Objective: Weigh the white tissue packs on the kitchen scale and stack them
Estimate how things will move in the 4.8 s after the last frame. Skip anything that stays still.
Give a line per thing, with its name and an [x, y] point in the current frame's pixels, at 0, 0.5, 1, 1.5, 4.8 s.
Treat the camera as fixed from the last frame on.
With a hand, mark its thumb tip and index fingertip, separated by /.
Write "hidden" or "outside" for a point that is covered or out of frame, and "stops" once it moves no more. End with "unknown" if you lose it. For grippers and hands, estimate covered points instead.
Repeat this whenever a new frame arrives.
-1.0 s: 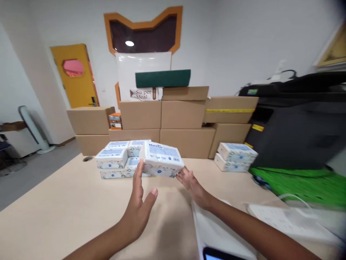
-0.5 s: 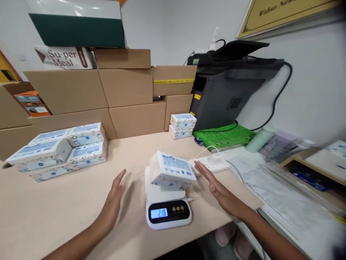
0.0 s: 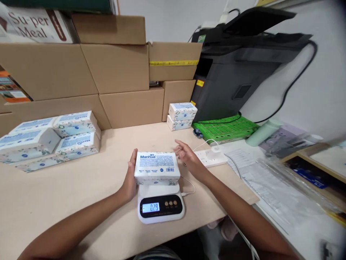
white Manhua tissue pack: [157, 168] [163, 172] [184, 134] stops
white Manhua tissue pack: [78, 147] [78, 147] [78, 147] [78, 147] [84, 153]
left hand: [130, 161]/[136, 151] [134, 171]/[139, 154] [120, 152]/[127, 144] [122, 152]/[131, 147] [69, 167]/[62, 162]
right hand: [178, 155]/[171, 143] [178, 159]/[172, 143] [199, 146]/[191, 135] [200, 144]/[189, 138] [96, 156]/[95, 144]

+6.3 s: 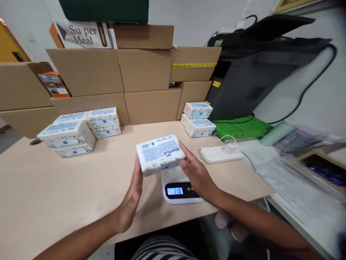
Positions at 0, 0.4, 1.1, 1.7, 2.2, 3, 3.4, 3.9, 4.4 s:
white Manhua tissue pack: [161, 155] [182, 158] [186, 156] [186, 157] [186, 157] [186, 157] [186, 157] [186, 157] [199, 135]
left hand: [136, 188]/[138, 158] [157, 160]/[161, 149] [161, 155]/[158, 149] [150, 154]/[149, 147] [150, 155]/[151, 148] [150, 155]/[149, 147] [149, 155]/[150, 147] [153, 157]/[150, 142] [181, 138]/[177, 123]
right hand: [178, 163]/[176, 143] [210, 141]/[197, 134] [200, 147]/[196, 140] [216, 140]/[203, 136] [217, 140]/[205, 136] [225, 139]/[219, 131] [226, 138]/[222, 130] [227, 159]/[231, 145] [220, 148]/[214, 129]

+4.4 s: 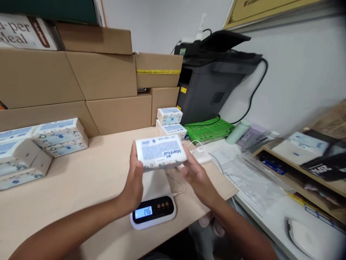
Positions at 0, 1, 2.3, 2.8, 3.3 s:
white Manhua tissue pack: [161, 152] [171, 123] [175, 126] stops
white Manhua tissue pack: [15, 155] [15, 155] [13, 140] [154, 173] [148, 176]
left hand: [139, 160]/[139, 139] [144, 141]/[142, 141] outside [128, 188]/[131, 165] [120, 182]/[131, 164]
right hand: [180, 166]/[178, 142] [178, 127]/[172, 121] outside/[28, 125] [176, 193]/[167, 163] [158, 193]/[156, 152]

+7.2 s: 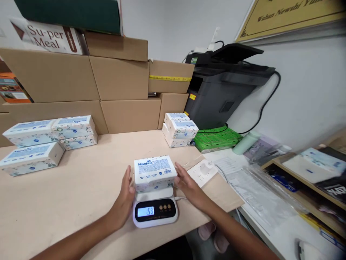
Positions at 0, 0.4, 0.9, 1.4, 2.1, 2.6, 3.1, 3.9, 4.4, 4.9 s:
white Manhua tissue pack: [155, 173] [171, 142] [186, 147] [189, 149] stops
white Manhua tissue pack: [32, 159] [32, 159] [32, 159] [32, 159] [32, 159] [16, 165] [153, 176] [158, 174] stops
left hand: [135, 186]/[128, 166] [166, 168]/[150, 137] [193, 148]/[183, 138] [149, 149]/[145, 141] outside outside [126, 180]/[143, 162] [136, 186]/[141, 161] unknown
right hand: [175, 176]/[173, 161] [182, 149]/[191, 131] [196, 146]/[195, 142] [196, 144]/[193, 137] [84, 147]/[94, 141] [47, 160]/[51, 145] [176, 184]/[169, 168] [174, 163]/[170, 150] [184, 164]/[178, 153] [180, 165]/[173, 153]

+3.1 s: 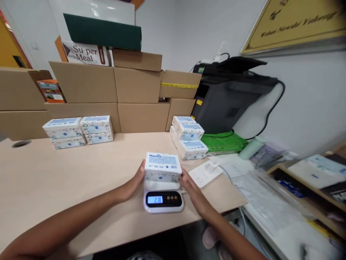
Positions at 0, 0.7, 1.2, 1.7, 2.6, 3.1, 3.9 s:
left hand: [142, 166]/[155, 154] [149, 173]/[152, 155] unknown
right hand: [184, 174]/[177, 163] [182, 158]/[177, 149] [191, 159]/[185, 152] [187, 160]/[180, 151] stops

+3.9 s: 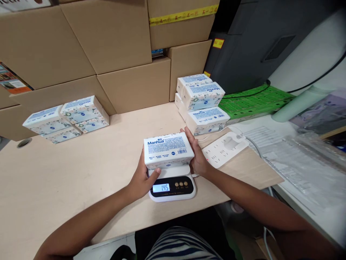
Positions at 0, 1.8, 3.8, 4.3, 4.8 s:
white Manhua tissue pack: [168, 151] [169, 151] [205, 113] stops
left hand: [160, 168]/[148, 142] [150, 170]/[141, 143] unknown
right hand: [195, 138]/[184, 126] [200, 136]/[199, 122] [220, 97]/[224, 81] [120, 126]/[116, 114] [96, 115]/[105, 106]

